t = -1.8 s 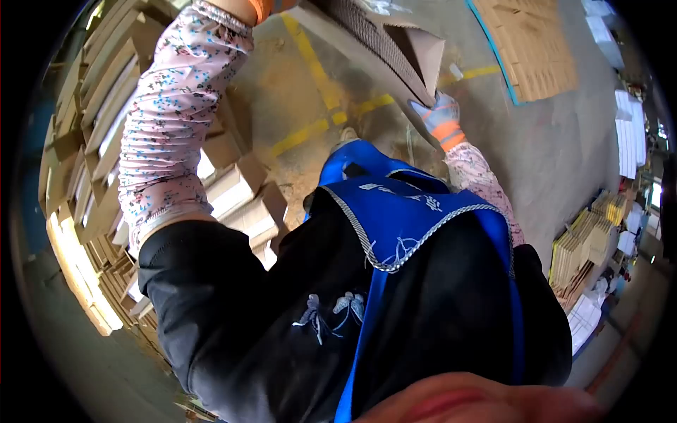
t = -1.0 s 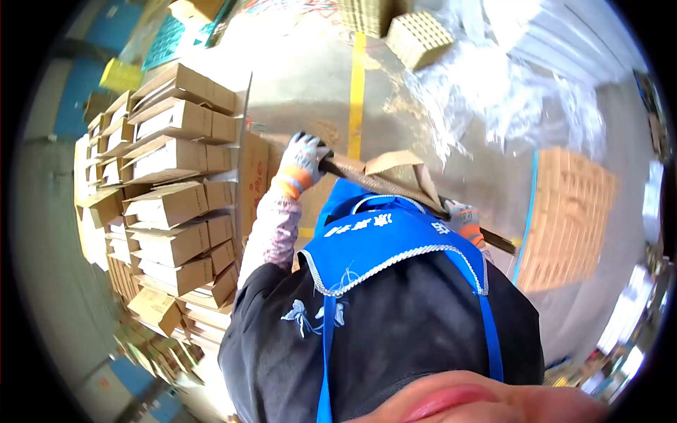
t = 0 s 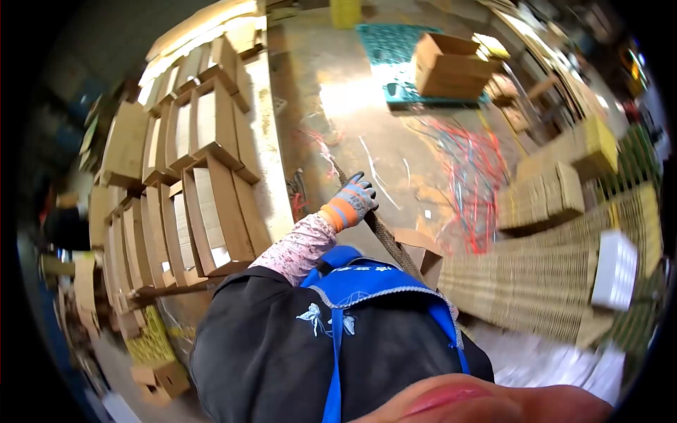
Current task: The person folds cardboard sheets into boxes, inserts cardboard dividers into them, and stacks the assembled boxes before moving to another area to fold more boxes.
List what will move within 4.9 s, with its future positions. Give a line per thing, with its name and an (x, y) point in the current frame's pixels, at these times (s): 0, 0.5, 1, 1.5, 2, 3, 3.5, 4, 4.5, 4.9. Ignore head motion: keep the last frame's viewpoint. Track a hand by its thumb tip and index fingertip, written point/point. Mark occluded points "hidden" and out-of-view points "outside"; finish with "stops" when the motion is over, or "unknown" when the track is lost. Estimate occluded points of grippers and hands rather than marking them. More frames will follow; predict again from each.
bundle of cardboard divider sheets: (394, 245) (368, 117) (356, 48) outside outside outside outside outside outside outside
small stack of cardboard dividers: hidden hidden hidden hidden hidden hidden hidden (223, 16) (195, 51) (195, 51)
left hand: (364, 209)/(369, 210) (345, 96)/(347, 97) (338, 38)/(339, 38) (274, 17)/(268, 14) outside outside/(218, 1) (224, 1)/(215, 4) (217, 0)/(212, 5) (179, 40)/(172, 48) outside
right hand: (433, 299)/(442, 289) (424, 145)/(429, 139) (403, 65)/(407, 63) outside outside outside outside outside outside outside

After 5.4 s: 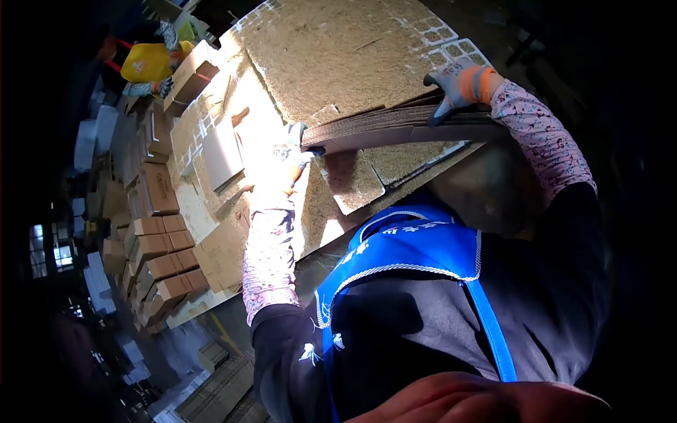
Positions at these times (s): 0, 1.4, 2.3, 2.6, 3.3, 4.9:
bundle of cardboard divider sheets: (389, 126) (359, 139) (240, 222) (209, 157) (214, 155) (214, 155)
printed brown cardboard box: (227, 249) (227, 249) (227, 249) (216, 261) (223, 254) (204, 265)
left hand: (319, 150)/(301, 126) (199, 245)/(193, 232) (204, 244)/(201, 233) (207, 259)/(206, 257) (214, 288)/(206, 281) (212, 294)/(202, 269)
right hand: (432, 124)/(426, 82) (398, 100)/(386, 83) (240, 218)/(236, 187) (206, 151)/(212, 142) (258, 260)/(269, 239) (354, 198)/(386, 199)

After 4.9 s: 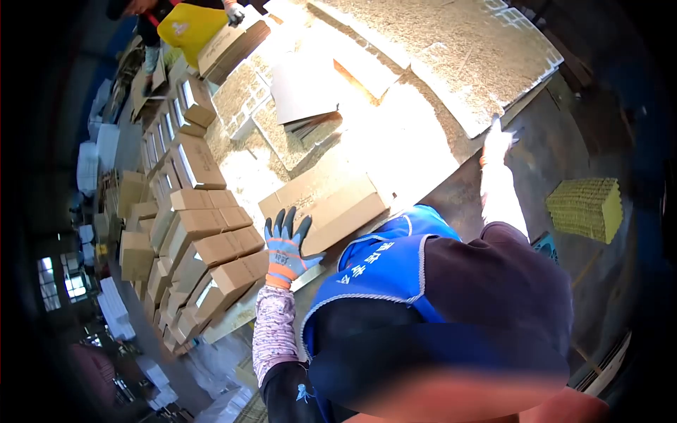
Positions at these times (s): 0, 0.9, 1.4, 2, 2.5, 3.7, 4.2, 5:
printed brown cardboard box: (323, 206) (284, 209) (298, 210) (299, 213) (299, 214) (285, 213) (298, 222) (299, 204)
husk-filled white foam tray: (460, 97) (388, 139) (318, 188) hidden hidden (254, 218) (286, 215) (297, 197)
single grey cardboard divider: hidden hidden hidden (298, 89) (331, 134) (257, 234) (296, 227) hidden
left hand: (323, 258)/(311, 219) (269, 236)/(274, 226) (286, 240)/(292, 230) (292, 240)/(282, 232) (292, 239)/(285, 230) (338, 229)/(337, 220) (286, 237)/(276, 230) (302, 213)/(294, 204)
right hand: (491, 112)/(510, 115) (407, 177)/(411, 153) (348, 220)/(346, 188) (321, 98)/(335, 82) (357, 123)/(361, 103) (288, 221)/(266, 215) (307, 217)/(306, 207) (300, 206)/(307, 195)

